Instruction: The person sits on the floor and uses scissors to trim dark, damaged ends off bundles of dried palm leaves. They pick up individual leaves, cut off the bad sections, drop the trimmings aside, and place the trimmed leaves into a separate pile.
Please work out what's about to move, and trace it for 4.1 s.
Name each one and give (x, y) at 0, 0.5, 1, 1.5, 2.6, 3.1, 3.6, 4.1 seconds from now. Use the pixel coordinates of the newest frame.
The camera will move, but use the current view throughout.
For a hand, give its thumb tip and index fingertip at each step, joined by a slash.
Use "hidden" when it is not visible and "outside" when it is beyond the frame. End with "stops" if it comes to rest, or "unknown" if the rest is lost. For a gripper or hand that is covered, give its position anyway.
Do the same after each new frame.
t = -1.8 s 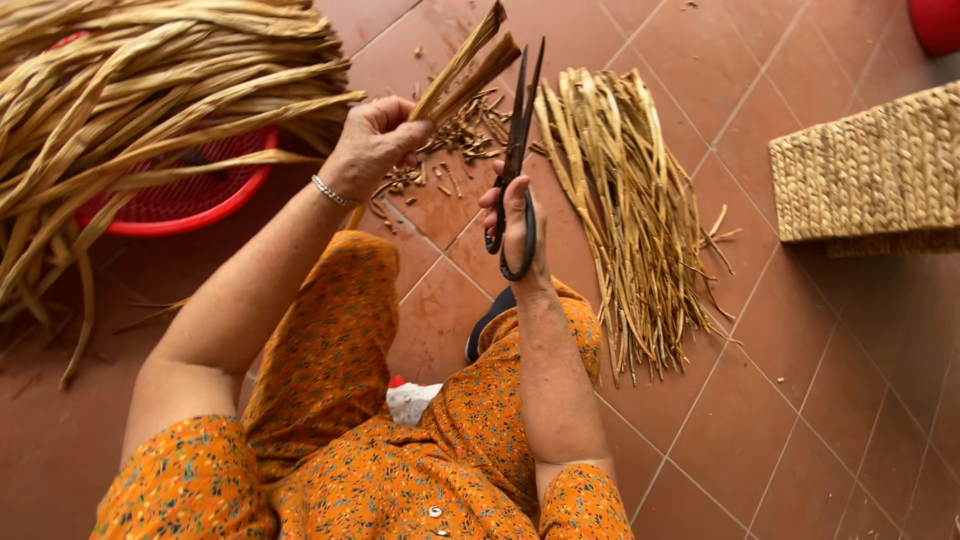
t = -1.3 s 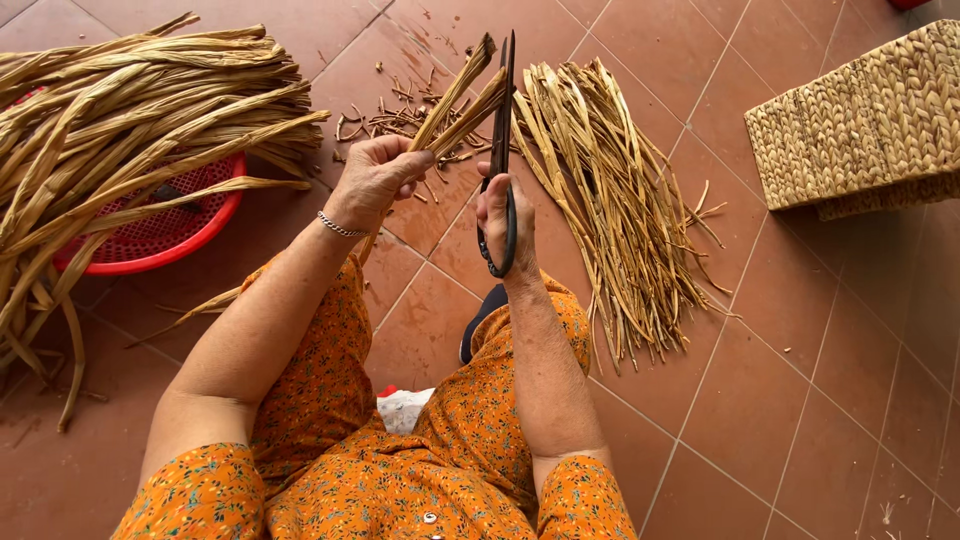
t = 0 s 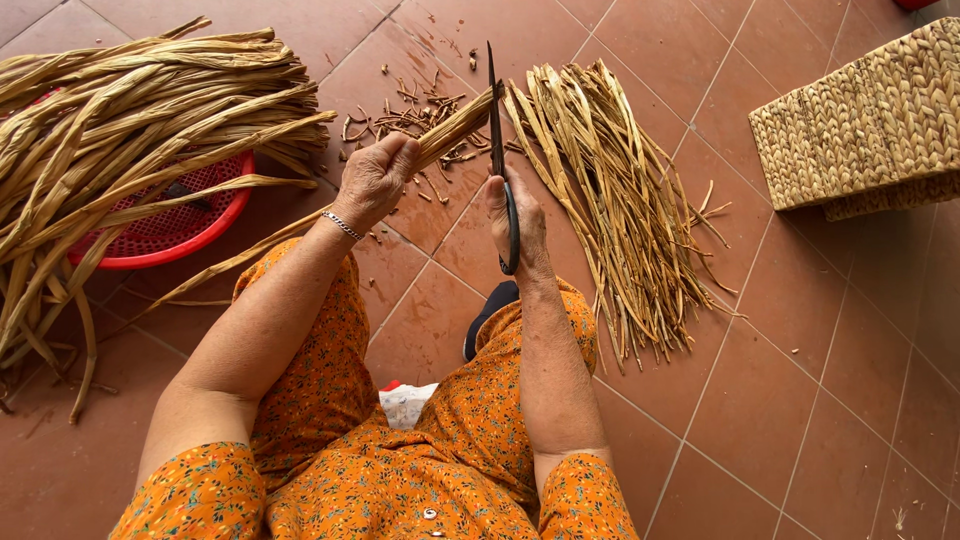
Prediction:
large black scissors: (499, 162) (506, 165) (537, 159) (586, 168) (477, 333) (479, 249) (495, 218) (501, 218)
pair of dried palm leaves: (353, 195) (355, 194) (389, 205) (418, 182) (342, 209) (360, 198) (385, 215) (388, 223)
left hand: (414, 145)/(412, 151) (413, 146)/(412, 154) (448, 181)/(446, 171) (412, 170)/(449, 199) (217, 33)/(254, 35) (377, 119)/(382, 127) (432, 171)/(433, 176) (429, 185)/(431, 192)
right hand: (493, 180)/(492, 173) (499, 185)/(490, 196) (481, 166)/(497, 166) (536, 168)/(552, 155) (473, 363)/(479, 338) (477, 268)/(475, 246) (493, 237)/(476, 239) (500, 235)/(495, 216)

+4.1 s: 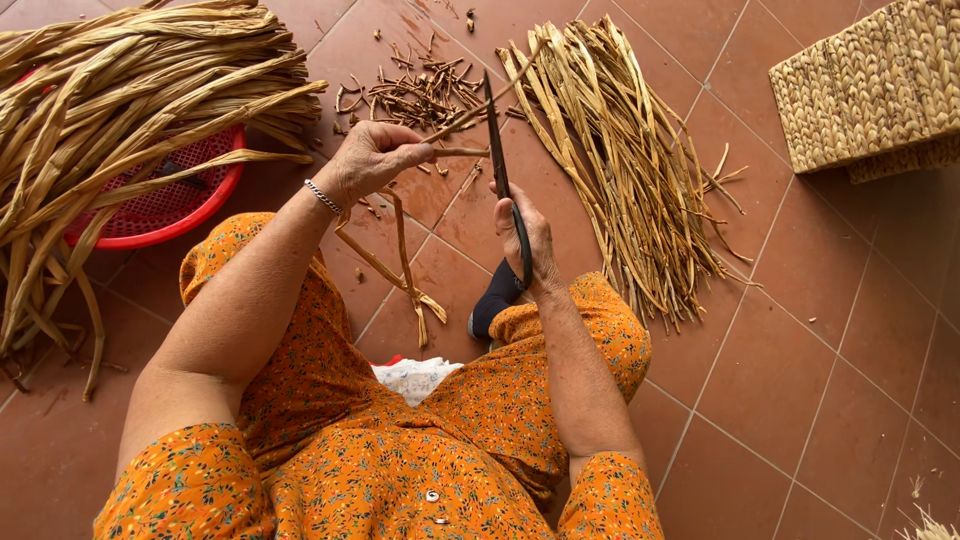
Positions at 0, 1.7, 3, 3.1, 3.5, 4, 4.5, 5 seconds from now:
large black scissors: (502, 183) (735, 329) (628, 214) (607, 191) (544, 153) (485, 139) (475, 107) (401, 114)
pair of dried palm leaves: (387, 192) (714, 155) hidden hidden hidden hidden hidden hidden
pair of dried palm leaves: hidden hidden hidden hidden (164, 170) (183, 123) (372, 164) (393, 133)
left hand: (427, 151)/(430, 158) (710, 146)/(702, 149) unknown
right hand: (501, 200)/(497, 182) (758, 354)/(712, 305) (632, 227)/(585, 212) (613, 202)/(567, 193) (554, 156)/(509, 159) (451, 140)/(456, 141) (435, 111)/(451, 106) (402, 169)/(411, 123)

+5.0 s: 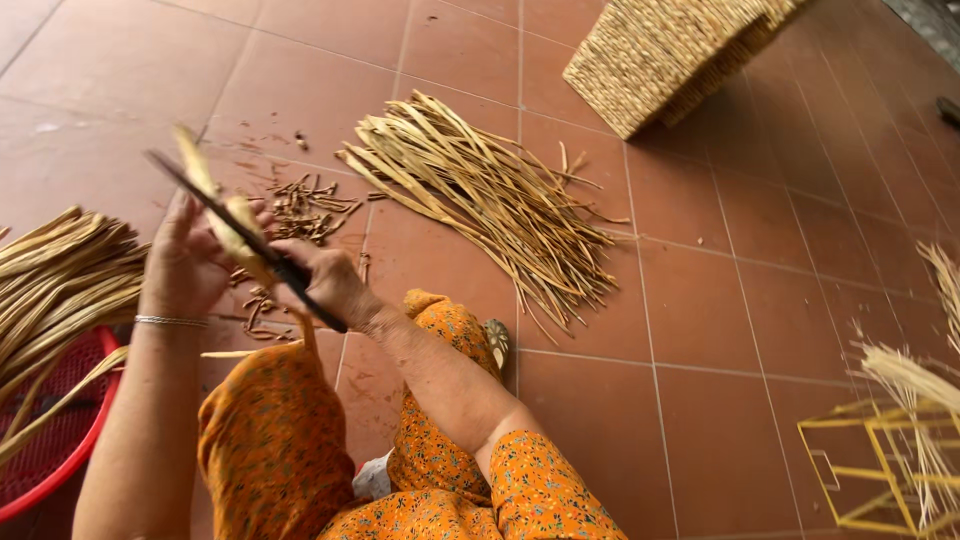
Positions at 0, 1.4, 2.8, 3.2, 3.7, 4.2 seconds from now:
large black scissors: (255, 245) (352, 206) (350, 209) (354, 206) (376, 200) (414, 184)
pair of dried palm leaves: (255, 262) (272, 265) (265, 275) (264, 276) (289, 277) (338, 270)
left hand: (191, 195)/(229, 191) (284, 206)/(296, 215) (271, 201)/(288, 212) (279, 207)/(294, 224) (299, 215)/(311, 222) (333, 235)/(332, 241)
right hand: (279, 288)/(268, 247) (368, 223)/(342, 224) (368, 222)/(354, 239) (362, 225)/(349, 233) (351, 225)/(354, 219) (375, 206)/(383, 197)

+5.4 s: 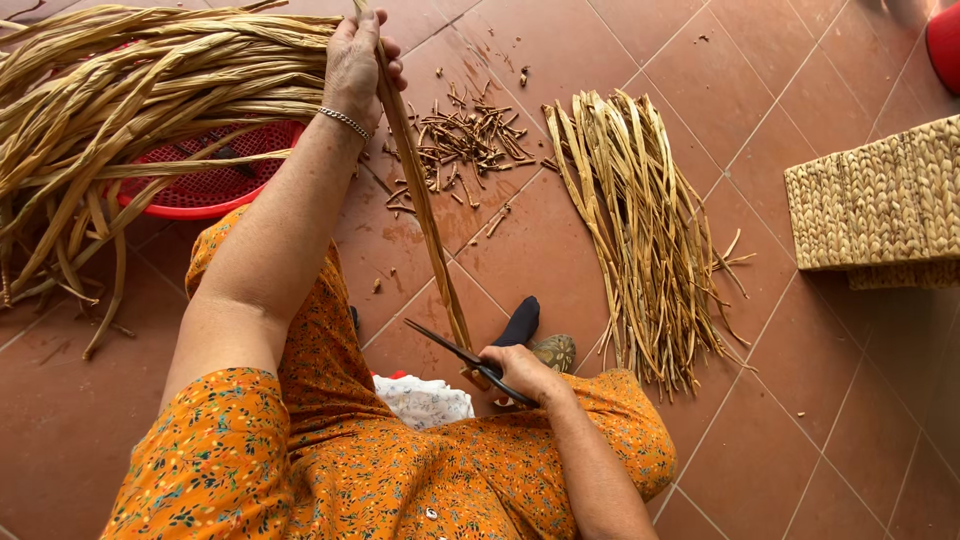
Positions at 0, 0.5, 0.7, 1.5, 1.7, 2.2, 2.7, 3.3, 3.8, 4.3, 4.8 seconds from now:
large black scissors: (477, 364) (496, 308) (536, 266) (531, 244) (532, 243) (535, 243) (545, 238) (641, 265) (738, 347) (778, 437) (781, 451)
pair of dried palm leaves: (415, 180) (390, 174) (385, 195) (394, 216) (394, 215) (401, 217) (398, 222) (404, 215) hidden hidden hidden
left hand: outside/(386, 6) (444, 67)/(457, 81) (475, 124)/(479, 139) (485, 158)/(481, 173) (489, 158)/(484, 169) (493, 177)/(484, 188) (492, 188)/(489, 195) (485, 156)/(484, 158) unknown
right hand: (488, 401)/(481, 372) (489, 328)/(496, 309) (545, 282)/(523, 261) (518, 265)/(515, 262) (520, 267)/(514, 258) (528, 263)/(515, 255) (547, 259)/(525, 247) (657, 277)/(607, 259) (751, 370)/(705, 321) (781, 467)/(746, 396) (785, 485)/(747, 411)

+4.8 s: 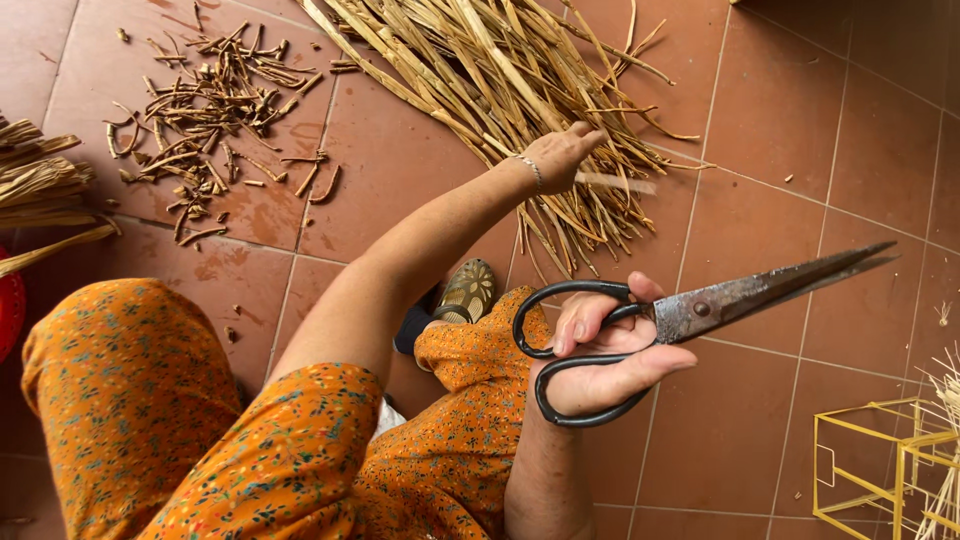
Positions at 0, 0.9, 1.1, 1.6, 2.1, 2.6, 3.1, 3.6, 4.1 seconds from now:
large black scissors: (682, 315) (340, 103) (284, 91) (183, 108) (110, 126) (164, 82) (6, 159) (125, 74) (198, 59)
pair of long dried palm leaves: hidden outside outside outside outside outside (55, 239) (80, 240) (97, 215)
left hand: (571, 158)/(616, 132) outside outside outside outside (132, 239)/(111, 201) outside outside/(7, 69) outside
right hand: (693, 366)/(632, 275) (378, 86)/(319, 126) (309, 72)/(274, 116) (173, 82)/(190, 125) (73, 168)/(96, 144) (97, 139)/(126, 100) (40, 221)/(29, 148) (129, 101)/(134, 81) (152, 97)/(224, 90)

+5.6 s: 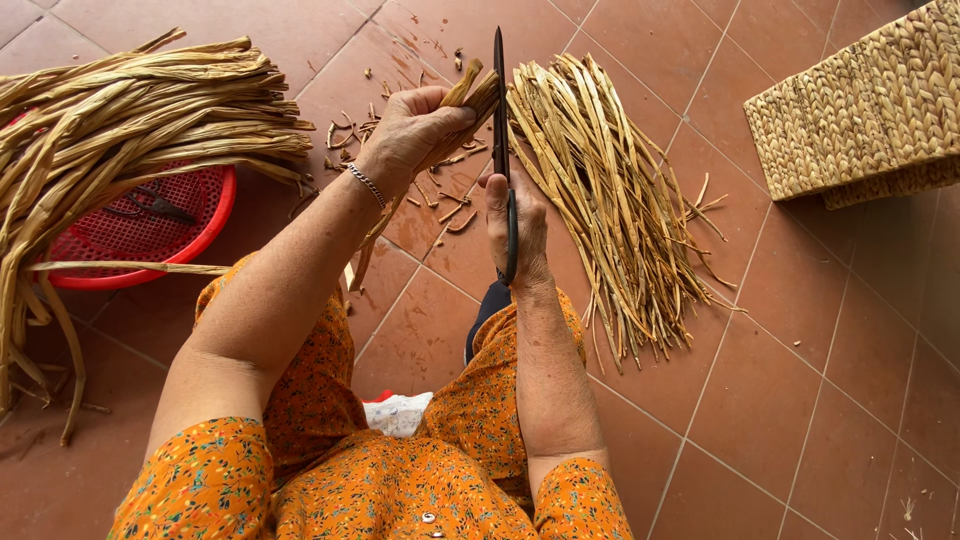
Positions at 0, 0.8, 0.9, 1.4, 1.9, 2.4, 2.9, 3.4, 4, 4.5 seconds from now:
large black scissors: (502, 158) (506, 151) (497, 149) (497, 149) (495, 152) (496, 148) (543, 150) (548, 163) (641, 189) (722, 282)
pair of long dried palm leaves: (375, 228) (371, 231) (371, 230) (387, 237) (389, 239) (385, 236) (393, 238) (398, 244) (387, 220) (468, 249)
left hand: (469, 111)/(475, 107) (463, 110)/(463, 95) (454, 100)/(453, 86) (476, 113)/(467, 107) (481, 117)/(473, 113) (480, 123)/(474, 119) (483, 138)/(481, 132) (490, 166)/(499, 163) (408, 195)/(434, 219) (274, 127)/(306, 143)
right hand: (499, 177)/(483, 182) (495, 181)/(488, 164) (485, 185)/(486, 163) (473, 179)/(498, 154) (478, 175)/(493, 173) (479, 174)/(499, 155) (509, 159)/(511, 154) (510, 161)/(526, 147) (601, 188)/(613, 181) (695, 293)/(695, 277)

